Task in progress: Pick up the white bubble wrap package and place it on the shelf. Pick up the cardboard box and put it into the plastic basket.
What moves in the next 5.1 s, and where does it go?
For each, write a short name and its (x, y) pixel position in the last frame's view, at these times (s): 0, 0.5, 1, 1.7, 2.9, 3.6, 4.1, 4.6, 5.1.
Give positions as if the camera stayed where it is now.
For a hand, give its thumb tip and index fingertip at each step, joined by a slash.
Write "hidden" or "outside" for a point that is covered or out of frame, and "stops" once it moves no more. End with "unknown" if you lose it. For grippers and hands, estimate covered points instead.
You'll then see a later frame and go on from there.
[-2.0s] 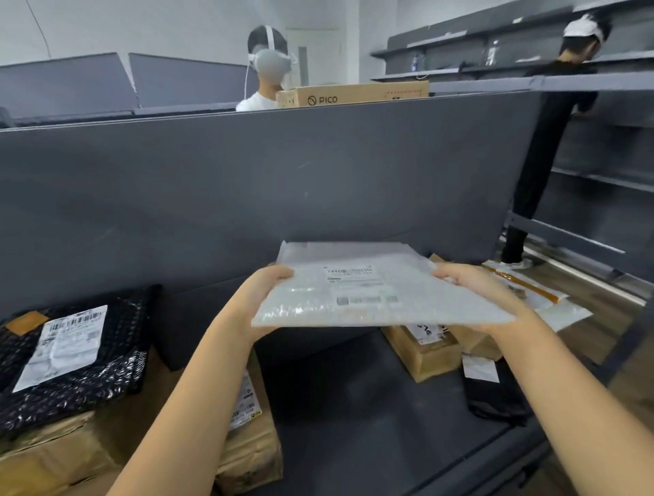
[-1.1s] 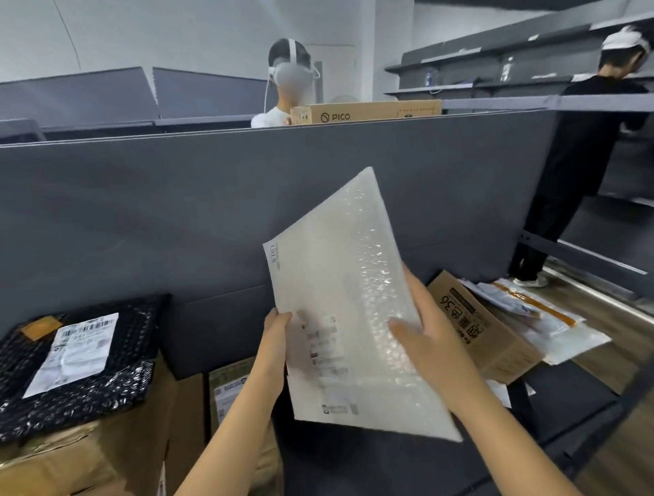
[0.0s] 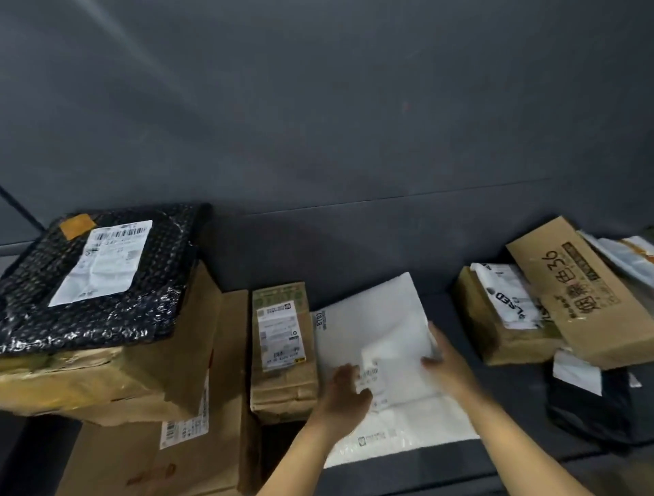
large white bubble mailer: (383, 368) (391, 351) stops
BoBo printed cardboard box: (585, 294) (585, 294) (575, 298) (575, 298) (574, 286) (556, 228) (578, 228) (554, 220) (594, 235)
left hand: (363, 384)/(355, 359) (408, 370)/(398, 352) (504, 349)/(509, 340) (528, 334)/(518, 323) (624, 319)/(540, 297) (556, 274)/(527, 219) (549, 267)/(510, 212) (544, 305)/(486, 196) (514, 228)/(481, 179)
right hand: (426, 361)/(429, 323) (479, 334)/(490, 310) (609, 322)/outside (616, 319)/(647, 315) outside (623, 287)/(615, 262) (650, 322)/(600, 270) outside/(644, 261) (594, 360)/(617, 283)

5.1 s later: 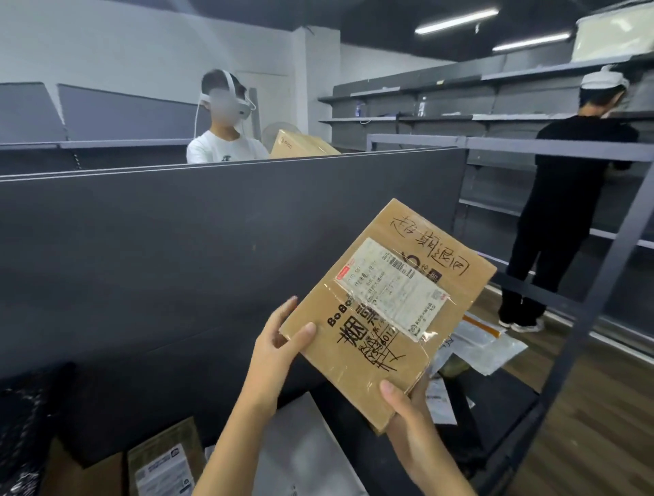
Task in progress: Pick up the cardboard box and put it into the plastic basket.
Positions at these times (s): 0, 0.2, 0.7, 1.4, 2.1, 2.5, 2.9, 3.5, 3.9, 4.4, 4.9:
BoBo printed cardboard box: (388, 310) (382, 314) (379, 295) (363, 310) outside outside outside outside outside outside hidden
left hand: (322, 325)/(304, 295) (308, 336)/(316, 318) (344, 379)/(316, 317) (285, 342)/(307, 316) outside/(485, 483) outside outside outside outside outside (551, 491)/(522, 456)
right hand: (376, 395)/(394, 341) (378, 412)/(382, 348) (424, 273)/(410, 261) (401, 315)/(422, 285) outside outside outside outside outside outside (544, 489)/(561, 473)

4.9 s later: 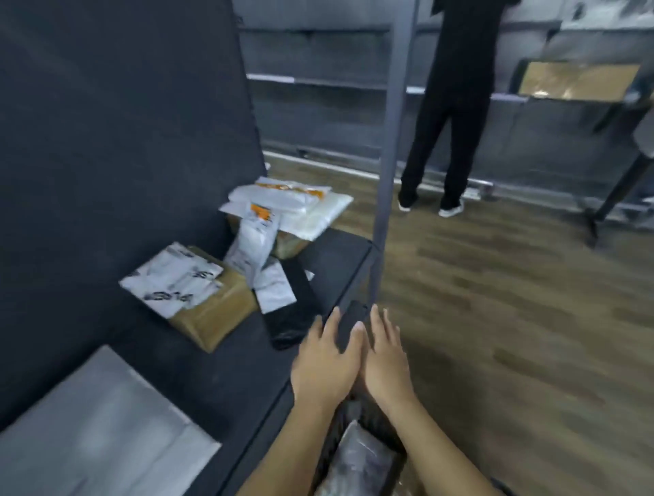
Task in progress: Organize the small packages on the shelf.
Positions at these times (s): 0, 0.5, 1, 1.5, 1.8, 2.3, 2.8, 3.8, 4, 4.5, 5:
small white packet with black lettering: (172, 278) (172, 278) (172, 278) (166, 280) (169, 272) (128, 235) (1, 266) hidden outside outside outside
left hand: (359, 323)/(337, 301) (105, 325)/(86, 305) (125, 315)/(105, 307) (143, 304)/(141, 299) (143, 298)/(134, 286) (81, 273)/(64, 258) outside unknown
right hand: (357, 323)/(374, 300) (194, 318)/(235, 271) (175, 306)/(204, 284) (169, 268)/(196, 255) (175, 273)/(181, 268) (142, 239)/(145, 218) outside unknown

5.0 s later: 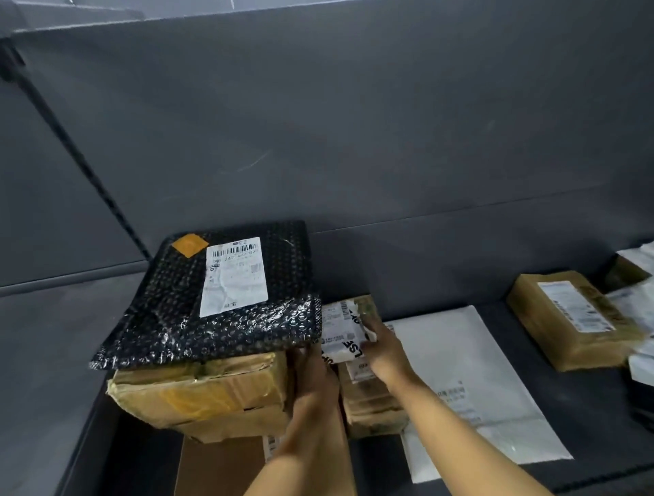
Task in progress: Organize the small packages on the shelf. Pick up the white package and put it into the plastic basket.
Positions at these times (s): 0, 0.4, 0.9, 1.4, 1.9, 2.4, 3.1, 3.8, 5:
small white packet with black lettering: (340, 331) (337, 328) (324, 323) stops
small white mailer with orange patches: (634, 305) (634, 305) (634, 305) (634, 305) (634, 305) (652, 303) outside outside outside
left hand: (332, 364)/(326, 337) (346, 350)/(326, 317) (490, 341)/(465, 301) outside/(632, 349) (638, 350)/(629, 318) (591, 354)/(582, 335) (645, 327)/(615, 316) (650, 252)/outside outside
right hand: (366, 346)/(359, 315) (359, 344)/(352, 315) (538, 349)/(543, 311) outside outside outside outside outside outside

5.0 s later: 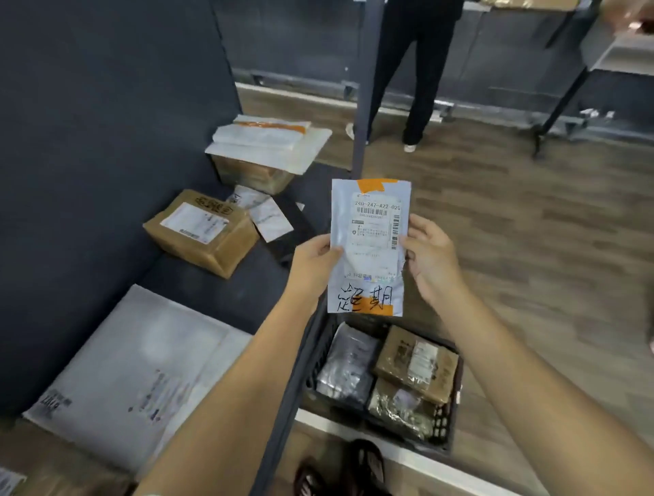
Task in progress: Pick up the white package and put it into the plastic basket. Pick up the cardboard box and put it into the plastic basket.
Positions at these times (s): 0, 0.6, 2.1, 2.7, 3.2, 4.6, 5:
small white mailer with orange patches: (369, 246) (376, 320) (366, 349) (363, 354) stops
left hand: (339, 250)/(353, 244) (356, 319)/(364, 313) (354, 340)/(352, 341) (357, 260)/(349, 261) (255, 200)/(262, 204) (179, 235)/(152, 230) (195, 248)/(172, 225)
right hand: (399, 241)/(404, 218) (395, 322)/(390, 305) (360, 349)/(357, 354) (387, 270)/(390, 268) (308, 197)/(307, 189) (216, 226)/(241, 223) (220, 228)/(243, 219)

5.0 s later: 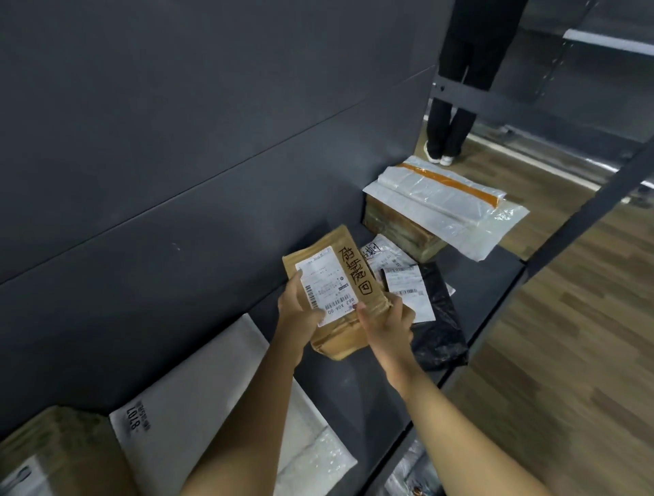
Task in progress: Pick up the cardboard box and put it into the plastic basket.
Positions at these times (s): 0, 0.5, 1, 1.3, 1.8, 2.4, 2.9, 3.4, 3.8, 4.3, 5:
small taped cardboard box: (335, 290) (411, 308) (582, 481) outside hidden (469, 394) outside outside outside outside outside
left hand: (322, 313)/(307, 273) (301, 317)/(264, 278) outside/(380, 441) unknown
right hand: (359, 301)/(385, 292) (507, 337)/(516, 303) unknown

